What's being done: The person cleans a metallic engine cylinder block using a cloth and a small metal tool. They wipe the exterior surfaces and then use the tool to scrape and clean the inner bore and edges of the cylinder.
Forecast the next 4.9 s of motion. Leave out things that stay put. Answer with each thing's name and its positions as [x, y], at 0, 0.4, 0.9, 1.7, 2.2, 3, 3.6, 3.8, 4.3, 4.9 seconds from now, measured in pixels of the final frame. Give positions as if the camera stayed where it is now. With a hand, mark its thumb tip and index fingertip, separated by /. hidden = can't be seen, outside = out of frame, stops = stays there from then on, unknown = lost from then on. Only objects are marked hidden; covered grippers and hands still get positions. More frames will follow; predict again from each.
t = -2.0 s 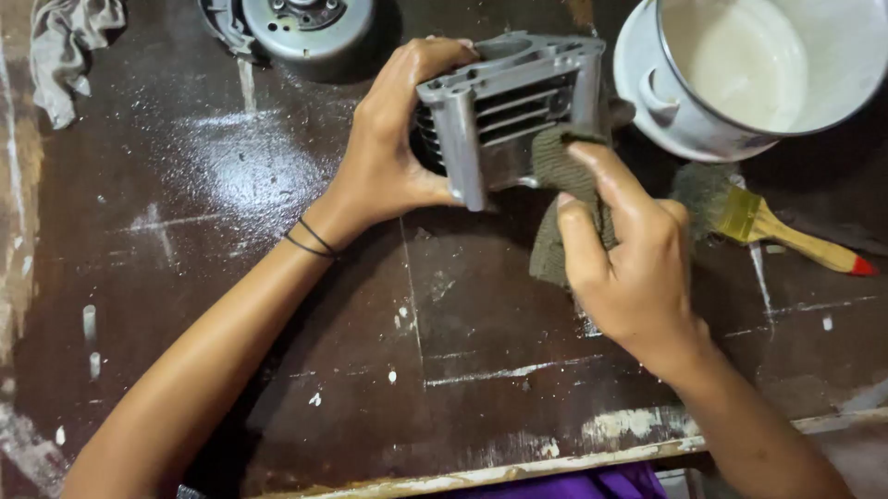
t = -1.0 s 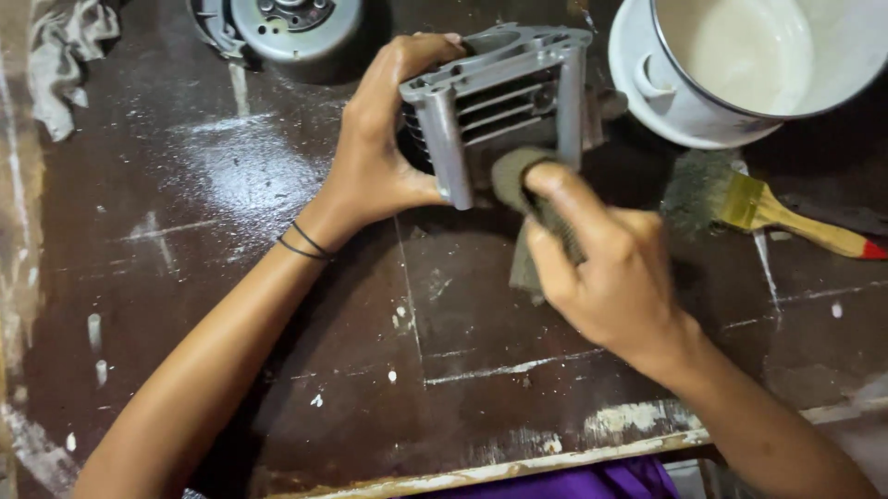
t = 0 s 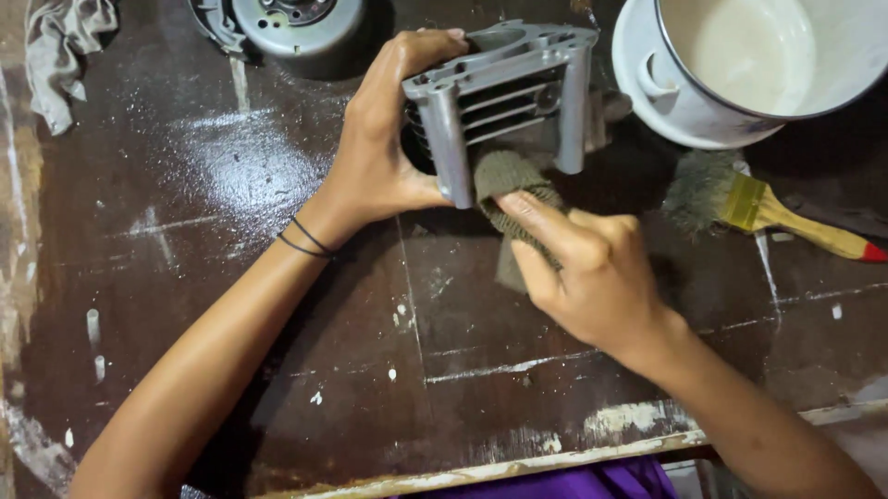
finned metal engine cylinder block: [499, 108] [500, 109] [497, 110] [495, 113] [494, 111] [492, 104] [493, 98] [496, 101] [497, 159] [494, 166]
olive green cloth: [513, 205] [514, 197] [531, 192] [487, 146] [487, 150] [577, 157] [566, 122] [568, 166] [583, 196] [691, 248]
left hand: [489, 184]/[446, 54] [489, 180]/[446, 56] [485, 178]/[445, 58] [480, 187]/[438, 63] [480, 185]/[439, 64] [483, 178]/[441, 50] [485, 168]/[441, 44] [489, 188]/[452, 45] [479, 238]/[454, 94] [479, 245]/[446, 102]
right hand: [525, 237]/[511, 194] [528, 214]/[516, 174] [532, 216]/[528, 175] [488, 200]/[489, 148] [499, 223]/[496, 166] [572, 217]/[574, 154] [564, 179]/[570, 111] [563, 209]/[569, 142] [579, 239]/[579, 159] [686, 262]/[671, 216]

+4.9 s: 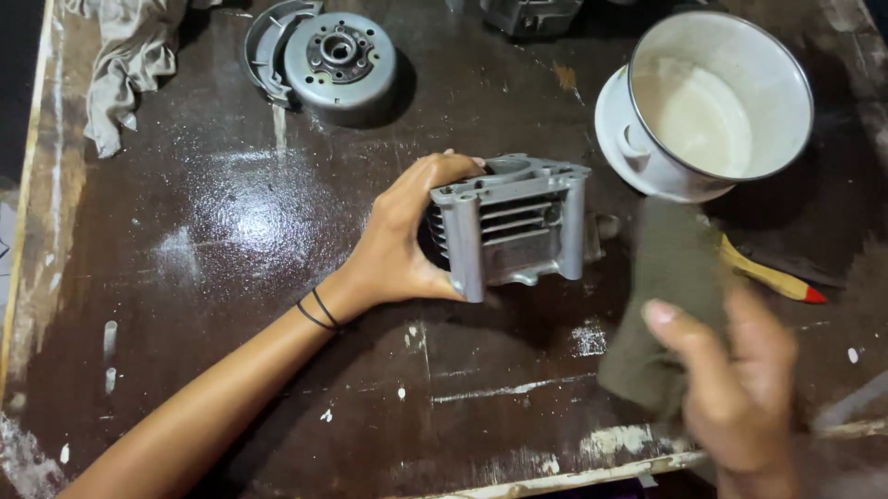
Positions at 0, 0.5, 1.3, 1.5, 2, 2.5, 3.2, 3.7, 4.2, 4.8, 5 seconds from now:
finned metal engine cylinder block: [509, 225] [518, 229] [511, 235] [514, 233] [518, 233] stops
olive green cloth: [666, 305] [582, 280] [562, 304] [556, 329] [547, 349] [560, 313] [558, 333] [508, 354] [528, 338] [515, 337] [529, 327]
left hand: [491, 289]/[474, 170] [496, 303]/[487, 176] [489, 304]/[480, 182] [487, 301]/[483, 181] [489, 300]/[484, 178] [487, 306]/[482, 183] [494, 305]/[482, 186] stops
right hand: [662, 316]/[650, 277] [578, 304]/[588, 240] [555, 335]/[564, 297] [552, 345]/[557, 308] [546, 362]/[537, 346] [561, 329]/[565, 290] [549, 344]/[563, 290] [497, 375]/[521, 323] [519, 356]/[534, 307] [509, 351]/[523, 308] [522, 338]/[530, 304]

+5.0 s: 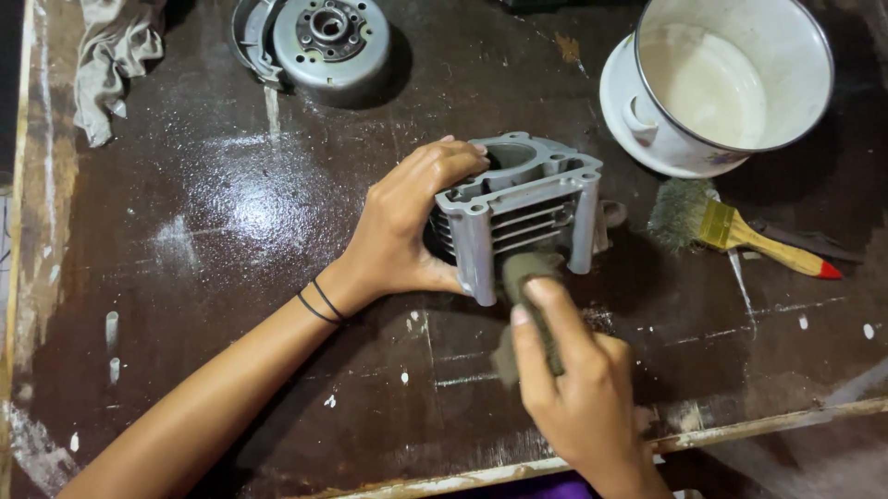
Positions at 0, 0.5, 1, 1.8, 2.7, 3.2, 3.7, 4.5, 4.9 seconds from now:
olive green cloth: [526, 308] [542, 291] [566, 291] [520, 304] [530, 332] [544, 301] [594, 260] [592, 299] [595, 298]
right hand: [520, 319]/[526, 284] [548, 300]/[554, 267] [570, 297]/[572, 262] [516, 320]/[526, 278] [526, 345]/[553, 294] [536, 321]/[555, 281] [590, 286]/[604, 241] [589, 329]/[602, 293] [596, 327]/[611, 283]

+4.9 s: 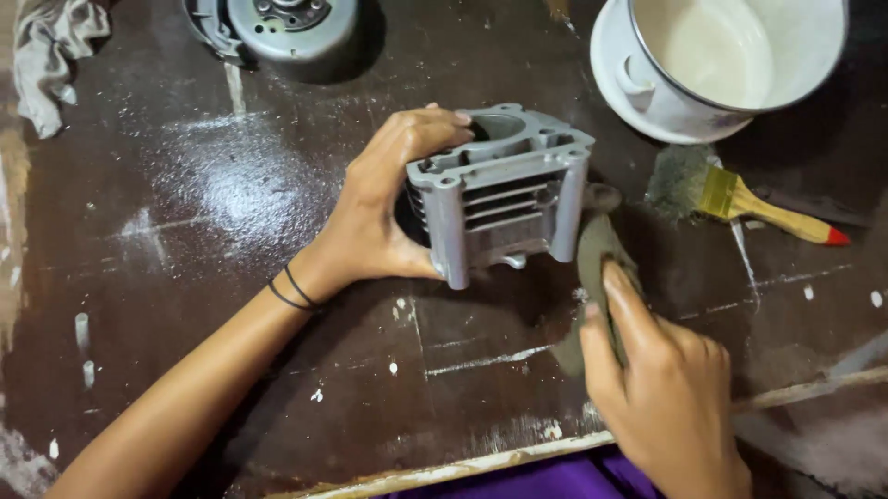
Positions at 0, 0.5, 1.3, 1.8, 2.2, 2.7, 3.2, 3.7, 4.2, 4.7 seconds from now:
olive green cloth: [594, 281] [594, 256] [606, 230] [608, 219] [625, 201] [606, 227] [631, 254] [600, 250] [585, 262] [593, 278]
right hand: [595, 313]/[611, 264] [585, 276]/[614, 226] [589, 263]/[637, 191] [598, 246]/[625, 199] [625, 227]/[613, 153] [599, 268]/[630, 191] [605, 250]/[581, 219] [600, 284]/[618, 243] [571, 299]/[588, 262] [579, 295]/[578, 262]

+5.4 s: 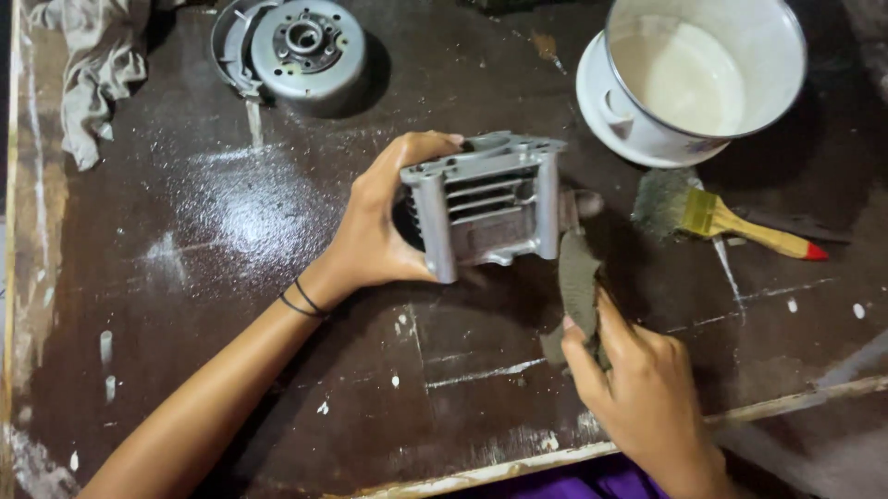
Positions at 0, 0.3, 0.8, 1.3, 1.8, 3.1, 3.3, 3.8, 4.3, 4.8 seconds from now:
finned metal engine cylinder block: [483, 205] [483, 199] [501, 201] [492, 171] [507, 154] [526, 141] [532, 132] [541, 146] [514, 179] [522, 198]
olive green cloth: [577, 294] [581, 315] [552, 283] [502, 283] [564, 289] [652, 292] stops
small flat dark gray scraping tool: [805, 229] [805, 229] [805, 229] [805, 229] [805, 229] [797, 248] [774, 266] [681, 205] [562, 168] [575, 206]
left hand: [469, 269]/[450, 151] [458, 256]/[437, 144] [499, 262]/[461, 165] [498, 222]/[443, 125] [506, 172]/[469, 126] [550, 88]/[553, 55] [552, 89]/[554, 53] [578, 198]/[543, 86] [500, 229]/[518, 130] [505, 253]/[532, 142]
right hand: [569, 325]/[578, 277] [570, 345]/[573, 303] [540, 317]/[549, 274] [484, 317]/[511, 273] [570, 313]/[571, 264] [810, 267]/[821, 250] [796, 283]/[804, 265] [669, 213]/[676, 181] [594, 205]/[559, 169] [619, 239]/[587, 224]

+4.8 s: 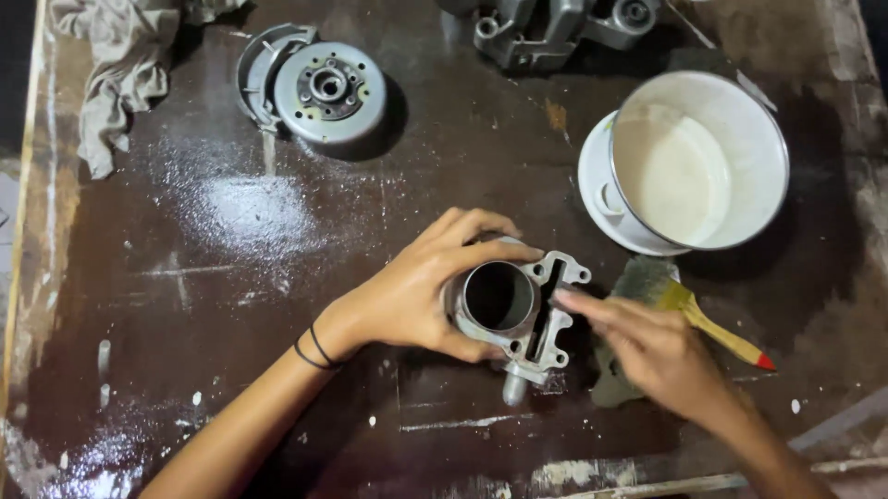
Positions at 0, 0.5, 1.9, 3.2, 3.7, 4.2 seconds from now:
finned metal engine cylinder block: [513, 308] [517, 307] [517, 328] stops
small flat dark gray scraping tool: [566, 295] [570, 313] [542, 254] hidden [574, 291] [596, 298]
left hand: [490, 357]/[531, 256] [503, 356]/[517, 265] [538, 391]/[471, 279] [545, 385]/[460, 265] stops
right hand: [602, 338]/[574, 320] [606, 338]/[562, 310] [563, 302]/[548, 271] [573, 316]/[555, 264] [589, 339]/[571, 312] [584, 384]/[591, 330]

